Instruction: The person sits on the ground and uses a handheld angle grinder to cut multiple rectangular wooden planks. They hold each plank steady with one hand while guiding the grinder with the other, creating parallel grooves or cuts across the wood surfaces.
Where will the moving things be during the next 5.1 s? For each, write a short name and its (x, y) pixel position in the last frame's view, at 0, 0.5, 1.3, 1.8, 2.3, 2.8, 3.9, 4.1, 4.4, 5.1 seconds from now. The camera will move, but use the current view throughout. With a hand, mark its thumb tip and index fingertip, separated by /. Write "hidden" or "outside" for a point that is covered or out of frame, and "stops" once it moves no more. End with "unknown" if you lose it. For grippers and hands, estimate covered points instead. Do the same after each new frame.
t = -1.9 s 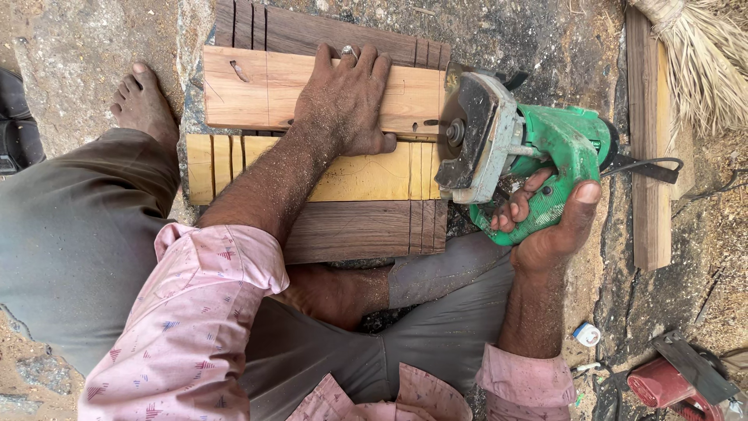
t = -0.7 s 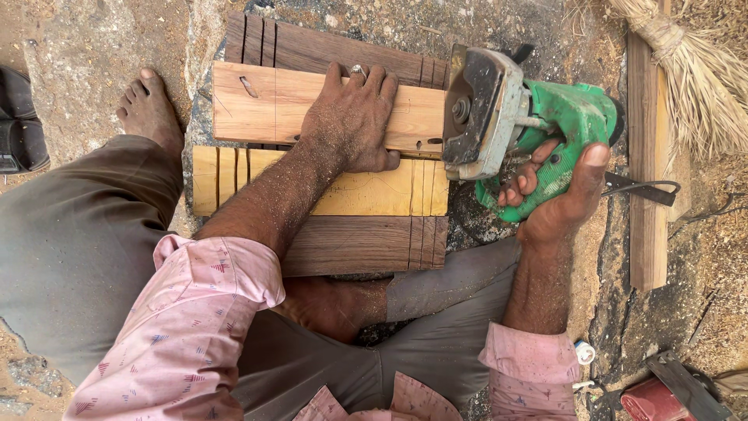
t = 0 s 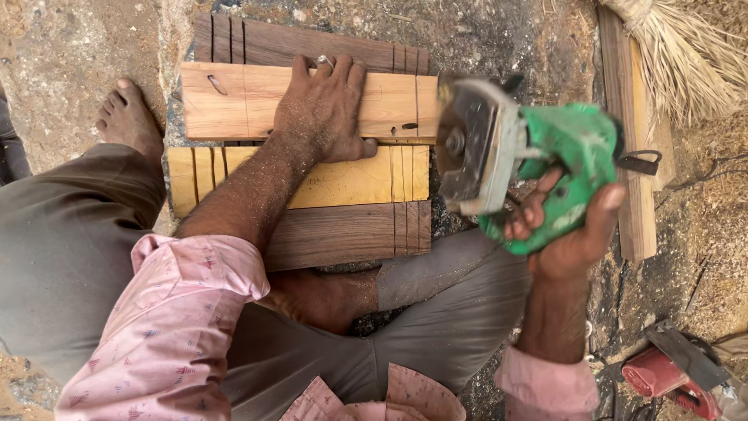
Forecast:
green handheld power cutter: (528, 152) (512, 140) (529, 157) (523, 125) (524, 46) (510, 155) (501, 162) (552, 158) (581, 170) (493, 161)
light pinkish wooden plank with knots: (318, 105) (313, 103) (316, 101) (314, 102) (318, 103) (328, 39) (283, 114) (306, 95) (314, 96) (313, 97)
left hand: (369, 145)/(349, 67) (366, 148)/(349, 62) (368, 147)/(350, 64) (365, 147)/(352, 61) (366, 144)/(348, 61) outside (303, 169)/(308, 83) (338, 145)/(321, 55) (344, 147)/(341, 64) (350, 146)/(342, 63)
right hand: (621, 188)/(543, 189) (575, 176)/(518, 176) (618, 190)/(543, 187) (585, 163)/(528, 161) (650, 23)/(581, 7) (576, 164)/(577, 154) (569, 169)/(570, 166) (636, 179)/(603, 174) (702, 205)/(606, 197) (569, 214)/(505, 205)

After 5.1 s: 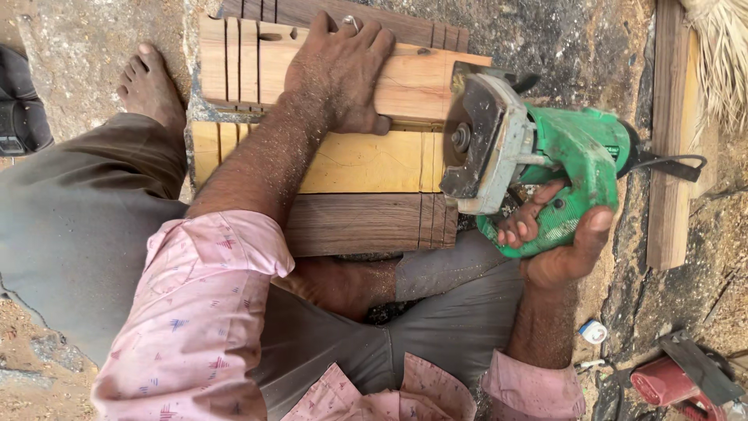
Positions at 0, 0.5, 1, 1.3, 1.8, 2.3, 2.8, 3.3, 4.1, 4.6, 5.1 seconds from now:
green handheld power cutter: (535, 158) (536, 154) (536, 151) (535, 147) (532, 132) (532, 115) (533, 103) (531, 119) (530, 93) (530, 63) (566, 127)
right hand: (617, 221)/(542, 206) (620, 218)/(545, 209) (616, 220)/(544, 206) (615, 213)/(543, 204) (610, 199)/(542, 186) (611, 176)/(542, 167) (613, 164)/(543, 158) (609, 180)/(540, 171) (609, 151)/(539, 147) (603, 112)/(538, 116) (663, 191)/(575, 174)

